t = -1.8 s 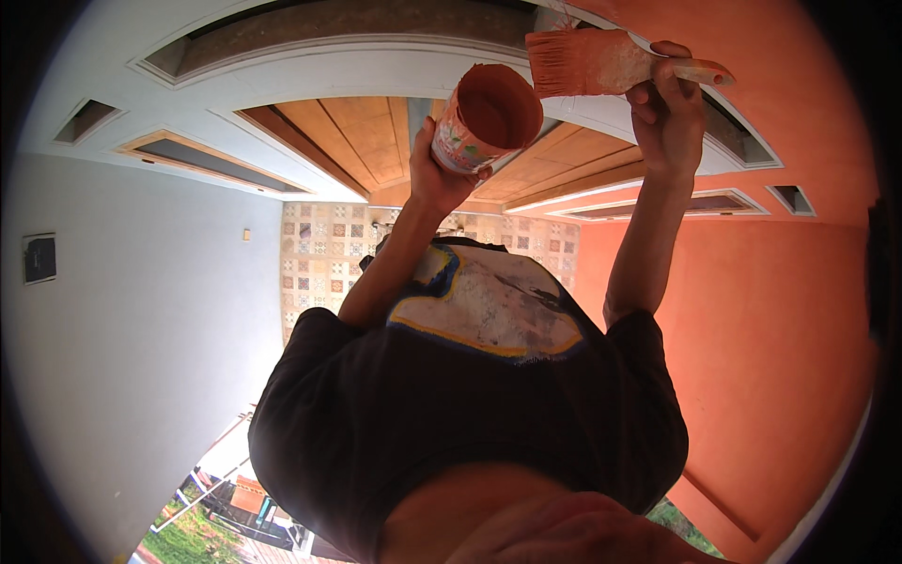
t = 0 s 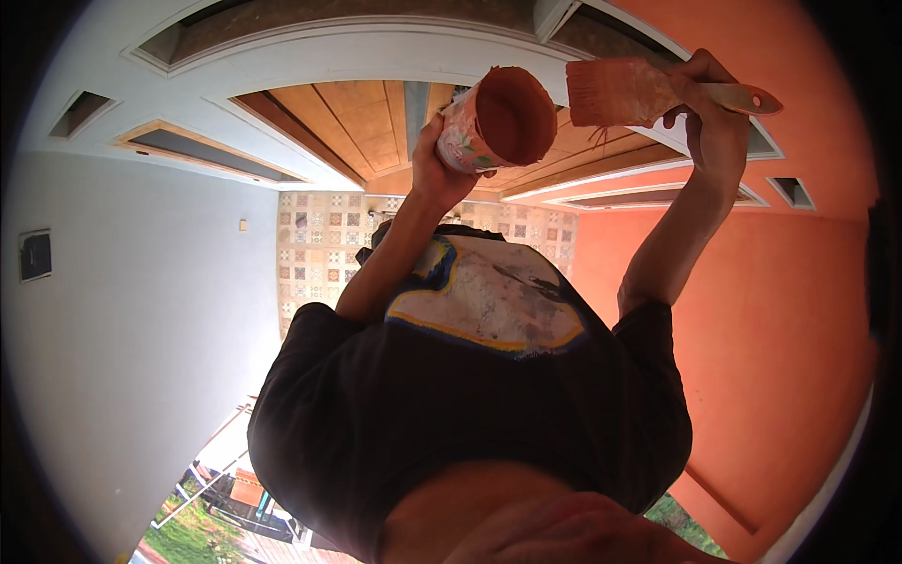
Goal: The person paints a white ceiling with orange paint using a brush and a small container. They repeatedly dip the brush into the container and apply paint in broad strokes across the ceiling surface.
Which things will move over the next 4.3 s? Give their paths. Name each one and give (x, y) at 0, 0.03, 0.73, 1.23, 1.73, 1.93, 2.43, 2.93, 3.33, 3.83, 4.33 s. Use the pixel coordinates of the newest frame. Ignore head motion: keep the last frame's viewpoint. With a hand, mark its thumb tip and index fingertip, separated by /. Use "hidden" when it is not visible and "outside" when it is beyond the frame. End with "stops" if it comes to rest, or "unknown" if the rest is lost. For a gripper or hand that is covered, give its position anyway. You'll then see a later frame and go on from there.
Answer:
paintbrush with orange-tipped handle: (660, 93) (669, 92) (657, 65) hidden hidden hidden hidden hidden hidden hidden hidden
small paint container: (495, 123) (495, 122) (476, 106) (483, 88) (466, 92) (452, 88) (426, 83) (429, 91) (434, 94) stops
left hand: (424, 114)/(470, 100) (424, 114)/(470, 101) (413, 99)/(467, 85) (429, 79)/(481, 75) (403, 85)/(468, 77) (390, 84)/(453, 73) (366, 80)/(430, 66) (375, 85)/(435, 73) (378, 88)/(437, 76) (379, 94)/(439, 83) (377, 97)/(437, 84)
right hand: (676, 79)/(669, 78) (687, 80)/(680, 79) (692, 81)/(670, 55) unknown

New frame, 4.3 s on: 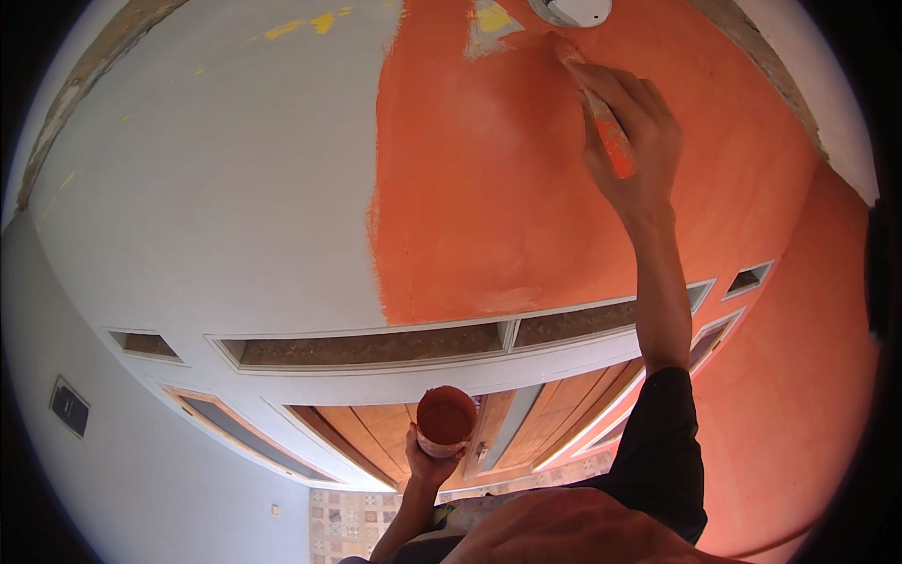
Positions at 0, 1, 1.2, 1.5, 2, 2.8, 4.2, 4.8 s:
paintbrush with orange-tipped handle: (589, 93) (507, 7) outside hidden hidden outside outside outside
small paint container: (444, 420) (447, 413) (450, 412) (452, 416) (452, 417) (417, 413) (420, 414) (424, 412)
left hand: (406, 423)/(443, 408) (407, 413)/(446, 401) (410, 413)/(447, 400) (411, 413)/(446, 400) (410, 418)/(445, 402) (388, 413)/(424, 400) stops
right hand: (591, 101)/(576, 65) outside outside outside outside outside outside outside

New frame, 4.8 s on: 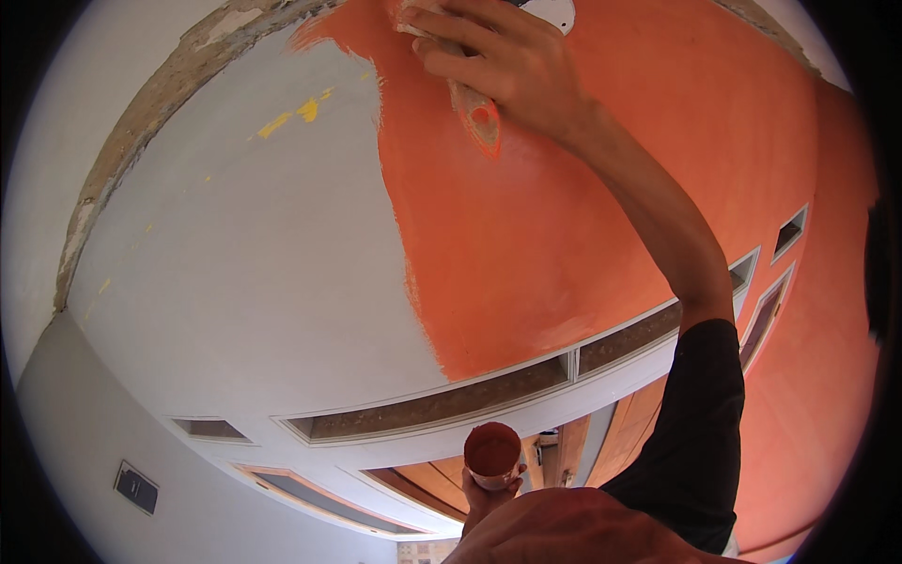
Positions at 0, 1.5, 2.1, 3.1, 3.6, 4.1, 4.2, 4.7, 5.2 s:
paintbrush with orange-tipped handle: (448, 59) (449, 27) (460, 48) (455, 83) (474, 75) (486, 104) (459, 87) (497, 23) outside
small paint container: (492, 455) (491, 462) (490, 466) (497, 469) (492, 473) (491, 474) (491, 475) (488, 472) (498, 468)
left hand: (462, 459)/(498, 442) (460, 467)/(493, 448) (459, 472)/(494, 452) (464, 475)/(500, 454) (461, 479)/(499, 455) (468, 480)/(495, 460) (463, 482)/(492, 458) (463, 478)/(489, 455) (464, 473)/(499, 452)
right hand: (446, 57)/(446, 52) (458, 38)/outside (460, 56)/(441, 40) (463, 93)/(445, 72) (481, 73)/(453, 56) (486, 110)/(466, 89) (465, 83)/(447, 71) (477, 26)/(461, 4) outside

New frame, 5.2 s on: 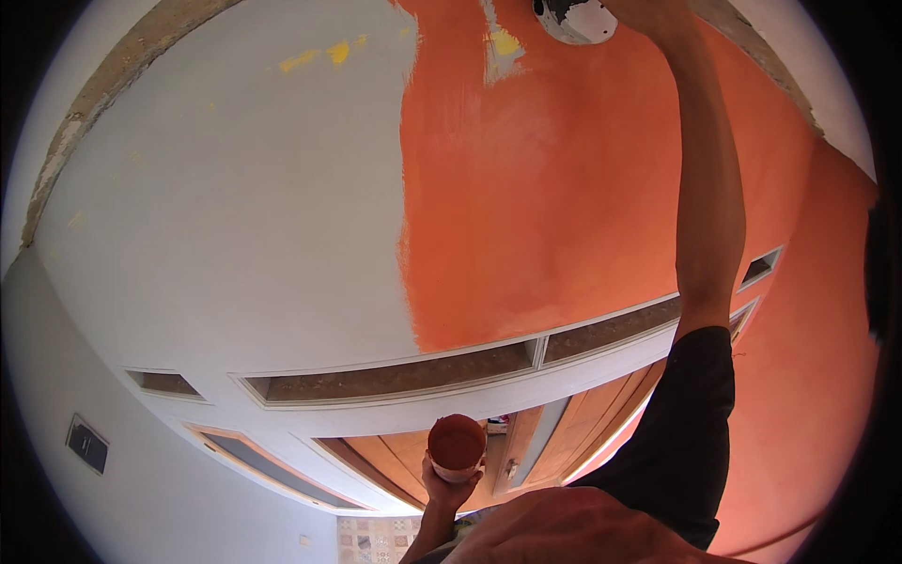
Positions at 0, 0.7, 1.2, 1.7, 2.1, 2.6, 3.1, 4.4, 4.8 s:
paintbrush with orange-tipped handle: outside outside outside outside hidden hidden hidden (524, 21) (523, 20)
right hand: outside outside outside outside outside outside outside (517, 24)/outside (512, 11)/outside

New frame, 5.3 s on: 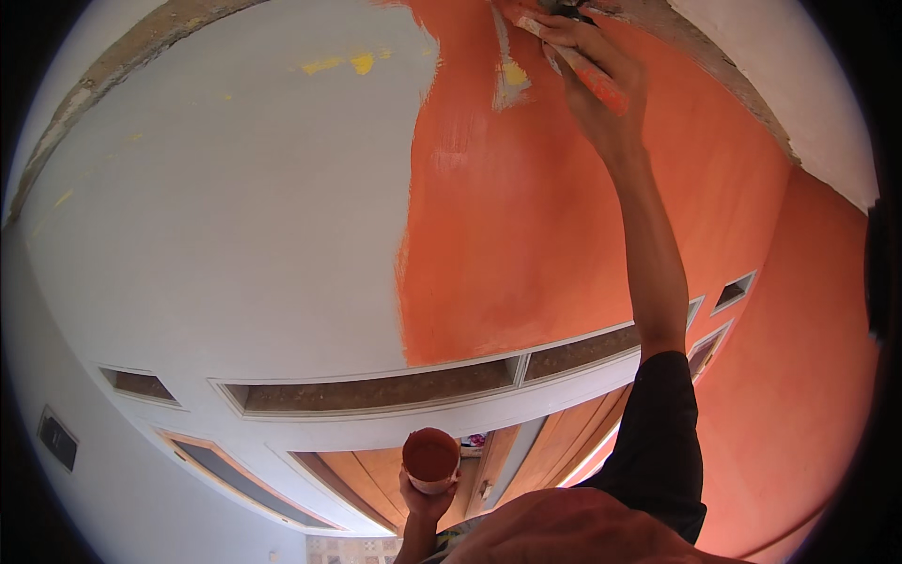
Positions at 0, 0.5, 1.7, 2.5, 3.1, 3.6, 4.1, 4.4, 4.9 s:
paintbrush with orange-tipped handle: (557, 42) (552, 46) (538, 33) (558, 28) (559, 89) (536, 150) (524, 162) (516, 169) (535, 141)
left hand: (401, 466)/(428, 444) (403, 465)/(435, 448) (407, 469)/(439, 452) (394, 468)/(427, 451) (396, 469)/(428, 453) (409, 470)/(438, 456) (413, 466)/(445, 451) stops
right hand: (543, 34)/(534, 12) (548, 45)/(531, 33) (512, 18)/(508, 15) (545, 29)/(539, 17) (550, 91)/(544, 83) (536, 143)/(517, 127) (522, 33)/(531, 28) (508, 164)/(494, 155) (522, 71)/(531, 51)

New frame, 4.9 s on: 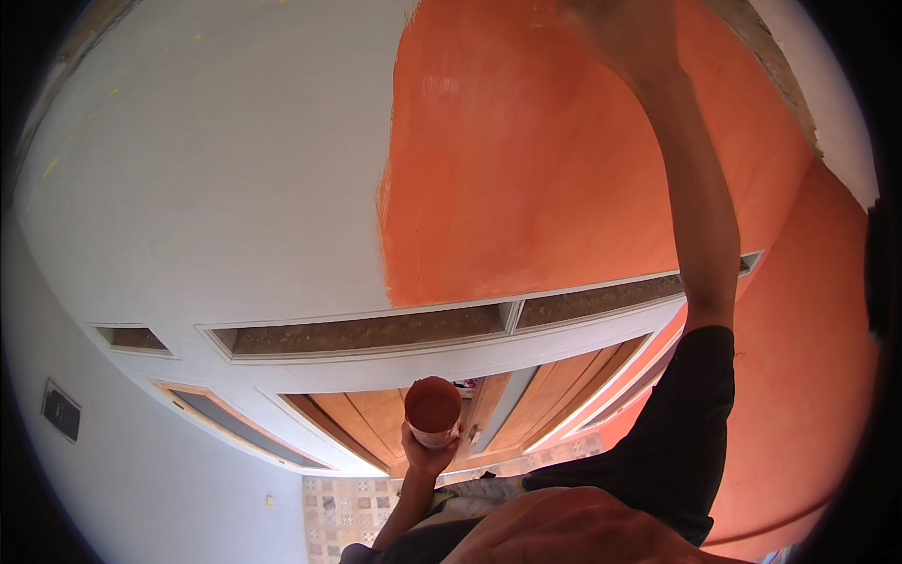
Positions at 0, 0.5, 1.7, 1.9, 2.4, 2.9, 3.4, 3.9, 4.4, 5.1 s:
paintbrush with orange-tipped handle: (544, 66) (568, 38) (602, 79) (647, 101) (560, 76) outside (548, 55) outside (578, 31) (527, 29)
right hand: outside (547, 49)/(548, 28) (596, 81)/(594, 69) (642, 95)/(640, 81) (561, 75)/(556, 61) outside (537, 59)/(537, 40) outside (569, 46)/(562, 9) (535, 39)/(525, 18)

